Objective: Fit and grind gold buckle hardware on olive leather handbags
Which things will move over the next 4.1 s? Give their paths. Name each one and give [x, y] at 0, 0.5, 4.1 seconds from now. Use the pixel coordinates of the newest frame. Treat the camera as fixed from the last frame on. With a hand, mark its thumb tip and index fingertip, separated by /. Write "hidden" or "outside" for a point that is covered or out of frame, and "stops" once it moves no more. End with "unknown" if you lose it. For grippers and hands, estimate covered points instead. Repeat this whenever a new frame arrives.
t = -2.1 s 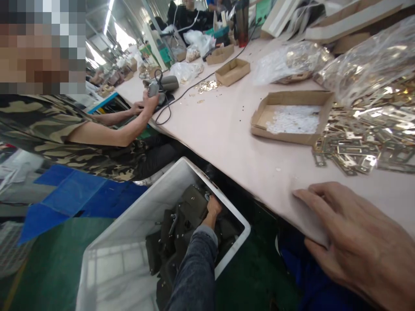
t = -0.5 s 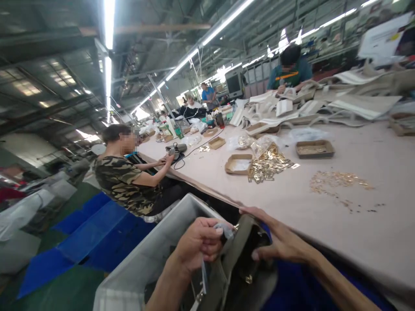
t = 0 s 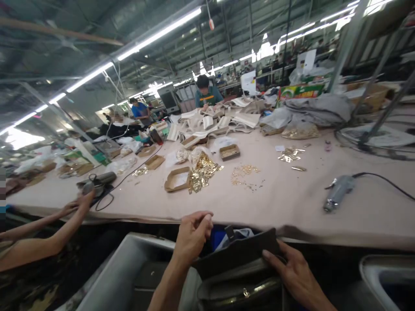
olive leather handbag: [240, 276] [245, 266] [254, 232]
left hand: [215, 217]/[217, 217] [222, 207]/[229, 221] [249, 215]/[249, 220]
right hand: [265, 252]/[259, 243] [264, 253]/[260, 243] [290, 182]/[287, 183]

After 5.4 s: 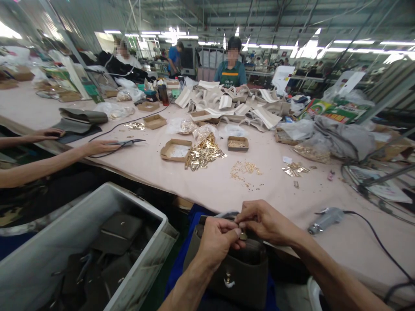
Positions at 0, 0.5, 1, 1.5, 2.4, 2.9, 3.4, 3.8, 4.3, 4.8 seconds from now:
olive leather handbag: [230, 272] [232, 270] [238, 275] [241, 282] [248, 290] [246, 290] [257, 293] [251, 281] [253, 278] [250, 279]
gold buckle piece: [243, 233] [242, 234] [243, 238] [244, 243] [246, 247] [249, 249] [249, 235] [247, 233] [246, 227] [243, 231]
left hand: [244, 232]/[246, 234] [243, 233]/[247, 237] [245, 233]/[245, 240] [249, 237]/[245, 246] [254, 237]/[247, 250] [253, 240]/[243, 246] [252, 240]/[245, 231] [246, 232]/[246, 230] unknown
right hand: [245, 225]/[235, 229] [240, 222]/[238, 227] [243, 227]/[241, 229] [246, 233]/[243, 235] [251, 244]/[248, 244] [259, 260]/[248, 254] [252, 233]/[251, 241] [252, 231]/[248, 235] [246, 222]/[249, 234] [246, 223]/[244, 229]

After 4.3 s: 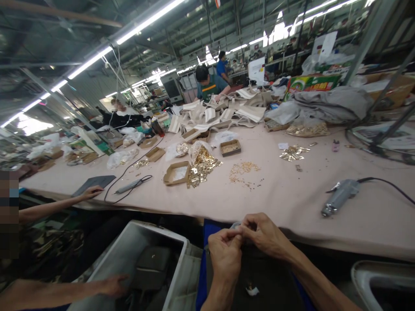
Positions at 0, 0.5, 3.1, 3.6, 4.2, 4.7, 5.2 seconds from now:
olive leather handbag: [254, 281] [254, 283] hidden hidden [223, 242] [231, 259] [234, 271]
gold buckle piece: [240, 230] [240, 234] hidden hidden [215, 224] [217, 231] [217, 233]
gold slotted backing plate: hidden hidden hidden [200, 180] [206, 196] [210, 205] [211, 207]
right hand: [239, 225]/[246, 236] [239, 226]/[242, 232] [208, 204]/[217, 214] [201, 181]/[201, 183] [211, 195]/[210, 198] [213, 203]/[211, 201] [217, 209]/[214, 210]

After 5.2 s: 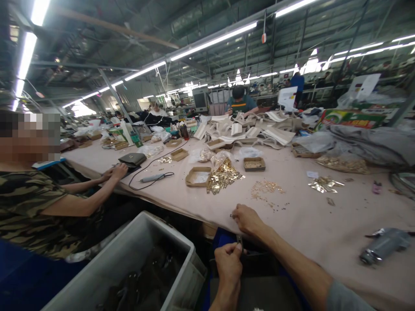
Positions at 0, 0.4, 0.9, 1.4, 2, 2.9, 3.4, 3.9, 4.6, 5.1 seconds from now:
olive leather handbag: [256, 287] [259, 298] [261, 305] [259, 305] [257, 306] [265, 310] [267, 310] [266, 306] [267, 305] [269, 309]
gold buckle piece: [239, 242] [241, 242] [241, 241] [243, 242] [242, 245] [249, 250] [253, 250] [251, 248] [254, 248] [255, 251]
gold slotted backing plate: [232, 216] [233, 216] [237, 217] [244, 240] [242, 244] [250, 249] [254, 249] [251, 248] [254, 247] [255, 250]
left hand: [243, 240]/[245, 248] [247, 240]/[246, 244] [244, 242]/[246, 244] [243, 246]/[247, 241] [247, 245]/[251, 243] [250, 255]/[254, 249] [254, 259]/[256, 249] [252, 254]/[255, 248] [253, 253]/[262, 252] [256, 253]/[260, 255]
right hand: [239, 219]/[235, 220] [239, 219]/[236, 217] [240, 218]/[239, 224] [246, 237]/[246, 244] [245, 240]/[245, 246] [255, 249]/[247, 247] [258, 252]/[252, 250] [256, 248]/[249, 246] stops

